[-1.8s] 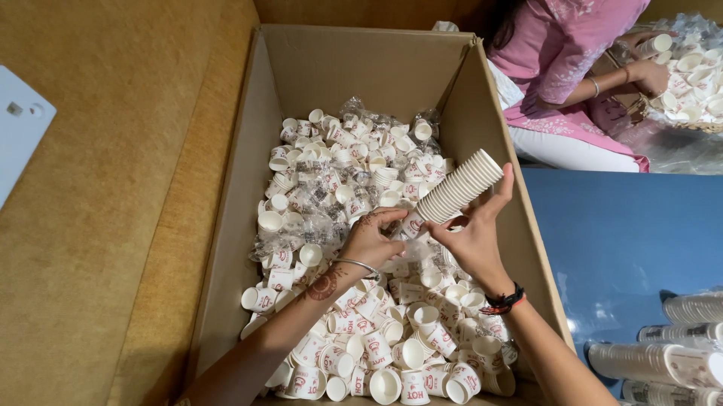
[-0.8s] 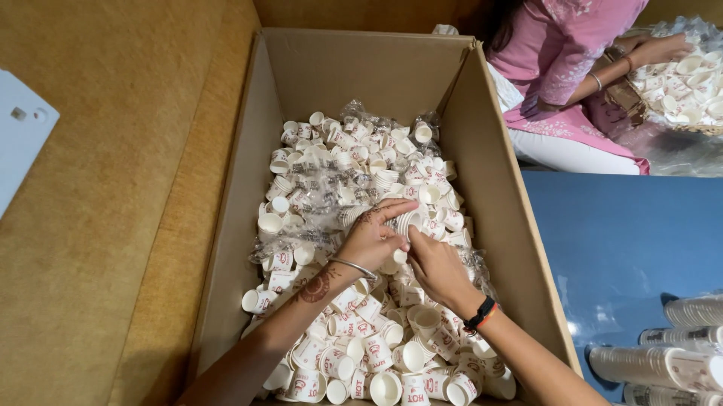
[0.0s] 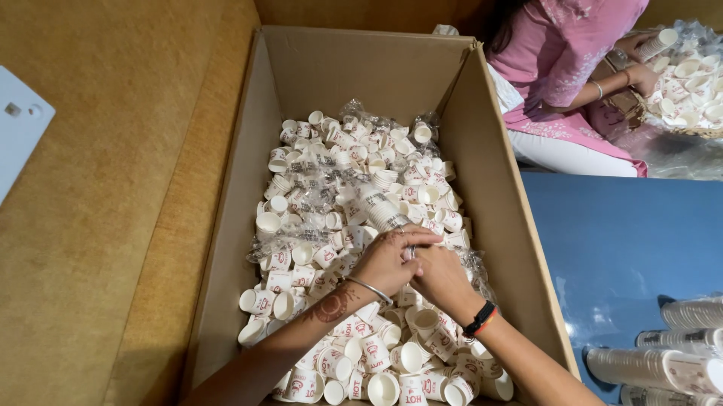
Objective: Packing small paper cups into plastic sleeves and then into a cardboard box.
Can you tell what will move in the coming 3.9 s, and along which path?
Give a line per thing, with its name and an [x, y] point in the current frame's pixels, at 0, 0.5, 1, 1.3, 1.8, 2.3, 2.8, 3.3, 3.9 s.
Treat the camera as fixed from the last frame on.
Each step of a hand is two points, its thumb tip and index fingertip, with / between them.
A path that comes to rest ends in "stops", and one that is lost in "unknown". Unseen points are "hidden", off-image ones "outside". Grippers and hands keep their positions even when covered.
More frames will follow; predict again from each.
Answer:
stack of white paper cups: [387, 217] [397, 241] [408, 243] [412, 247] [401, 249] [398, 266] [390, 296] [391, 272] [667, 289]
clear printed plastic sleeve: [385, 214] [398, 235] [411, 239] [418, 245] [403, 245] [400, 260] [390, 296] [391, 272] [672, 291]
left hand: [415, 263]/[438, 243] [404, 225]/[414, 218] [410, 236]/[410, 225] [418, 259]/[419, 227] [416, 243]/[403, 231] [417, 253]/[414, 222] [412, 248]/[410, 215] [392, 227]/[392, 225] [445, 226]/[446, 191]
right hand: [410, 274]/[414, 270] [413, 242]/[413, 234] [433, 235]/[425, 208] [435, 231]/[432, 226] [418, 243]/[415, 233] [414, 259]/[420, 261] [407, 248]/[408, 241] [440, 247]/[421, 214] [640, 300]/[697, 267]

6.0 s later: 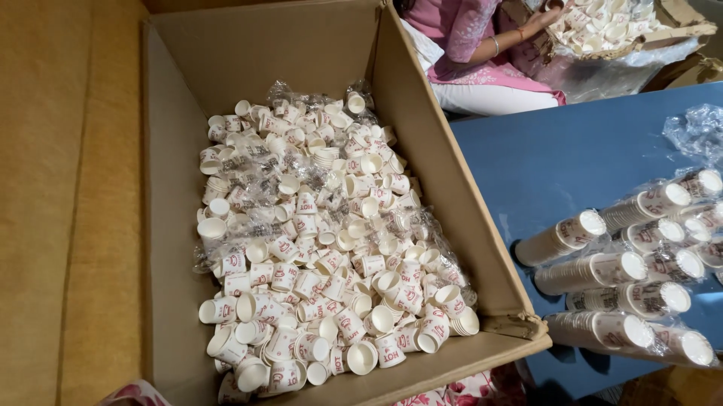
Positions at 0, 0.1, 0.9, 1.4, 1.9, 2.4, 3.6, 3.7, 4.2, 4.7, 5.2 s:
stack of white paper cups: hidden hidden hidden hidden hidden hidden hidden hidden [321, 220] [305, 227] [308, 226]
left hand: [352, 183]/[369, 162] [345, 184]/[363, 162] [318, 264]/[304, 247] [292, 278]/[284, 255] [303, 273]/[299, 256] [308, 268]/[306, 255] [314, 268]/[308, 242] [326, 260]/[304, 241] [333, 239]/[315, 231] [323, 253]/[298, 242] [324, 248]/[309, 245]

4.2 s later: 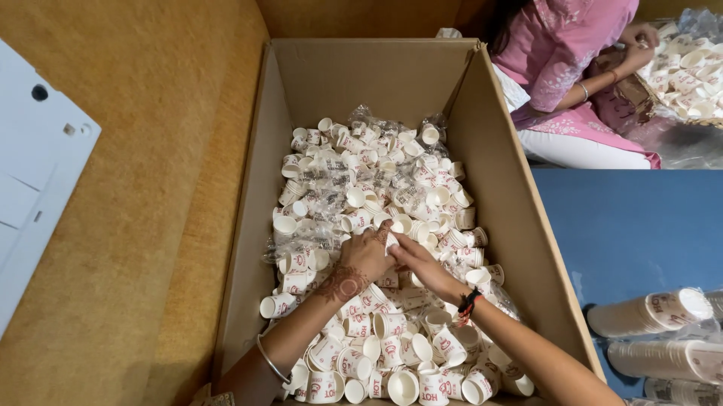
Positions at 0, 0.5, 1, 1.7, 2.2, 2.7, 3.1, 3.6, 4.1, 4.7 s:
stack of white paper cups: [387, 240] [370, 244] [372, 243] [385, 239] [387, 230] [386, 232] [386, 236] [387, 255] [411, 254] [409, 247]
left hand: [395, 261]/[379, 249] [382, 272]/[360, 256] [383, 268]/[368, 262] [397, 250]/[368, 248] [398, 240]/[373, 229] [397, 242]/[374, 228] [396, 245]/[374, 230] [393, 278]/[381, 256] [416, 272]/[410, 244] [419, 257]/[408, 233]
right hand: [396, 249]/[394, 235] [402, 279]/[385, 240] [407, 245]/[415, 243] [426, 274]/[409, 262] [409, 272]/[400, 266] [434, 354]/[420, 330] [412, 331]/[398, 317] [443, 283]/[426, 254] [434, 270]/[423, 242] [443, 305]/[433, 283]

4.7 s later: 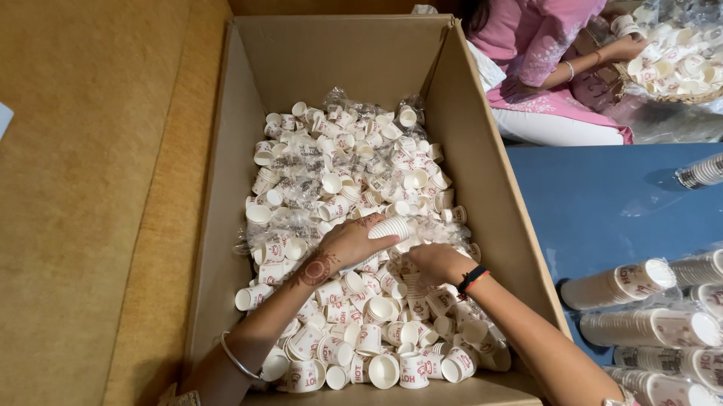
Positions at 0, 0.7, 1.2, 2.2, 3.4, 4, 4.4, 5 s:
stack of white paper cups: [386, 231] [368, 250] [372, 241] [369, 250] [389, 238] [439, 195] [442, 195] [435, 203]
clear printed plastic sleeve: hidden hidden hidden hidden hidden [393, 205] [393, 210] [362, 205]
left hand: [397, 241]/[386, 217] [360, 276]/[354, 252] [370, 267]/[360, 237] [402, 227]/[387, 213] [385, 201]/[382, 215] [377, 227]/[396, 210] [388, 211]/[378, 203] [358, 193]/[352, 196]
right hand: [424, 287]/[414, 266] [419, 235]/[422, 234] [420, 221]/[417, 224] [405, 222]/[397, 229] [388, 251]/[407, 189] [435, 200]/[461, 157] [438, 196]/[460, 157] [432, 204]/[452, 163]

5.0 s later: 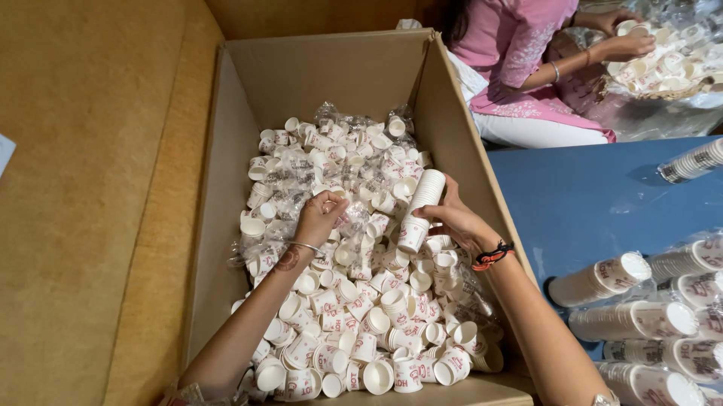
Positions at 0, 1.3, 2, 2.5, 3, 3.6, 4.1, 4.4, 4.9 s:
stack of white paper cups: [421, 211] [435, 183] [415, 188] [404, 193] [372, 208] [352, 209] [375, 231] [379, 238] [385, 239]
clear printed plastic sleeve: [352, 217] [368, 212] [377, 220] [371, 217] [365, 210] [353, 209] [377, 226] [383, 227] [389, 226]
left hand: [348, 205]/[343, 208] [377, 220]/[375, 201] [387, 229]/[386, 195] [381, 233]/[384, 191] [380, 226]/[385, 181] [383, 243]/[410, 212] [381, 214]/[388, 204] [382, 214]/[389, 208] [390, 216]/[394, 206]
right hand: [417, 213]/[436, 172] [428, 191]/[479, 148] [397, 211]/[457, 151] [392, 214]/[429, 177] [391, 232]/[382, 217] [392, 256]/[384, 236] [379, 244]/[380, 231] [385, 238]/[384, 227] [401, 231]/[391, 218]

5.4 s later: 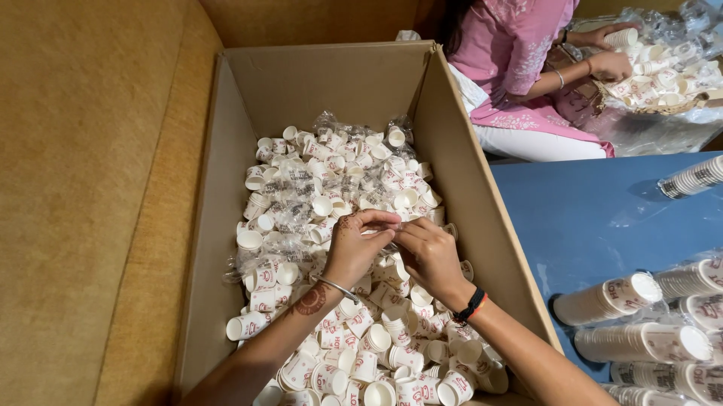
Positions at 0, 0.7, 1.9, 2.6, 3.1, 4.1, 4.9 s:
stack of white paper cups: [386, 254] [395, 236] [391, 240] [394, 227] [394, 227] [382, 215] [664, 199]
clear printed plastic sleeve: [391, 240] [396, 230] [391, 238] [394, 227] [394, 227] [385, 215] [670, 199]
left hand: [391, 232]/[396, 221] [402, 248]/[396, 217] [385, 248]/[396, 213] [393, 254]/[384, 211] [392, 255]/[394, 223] [345, 201]/[351, 212] [374, 268]/[357, 250]
right hand: [405, 250]/[396, 237] [414, 233]/[405, 220] [389, 252]/[394, 237] [389, 241]/[412, 185] [391, 241]/[417, 179] [395, 240]/[407, 189] [678, 213]/outside

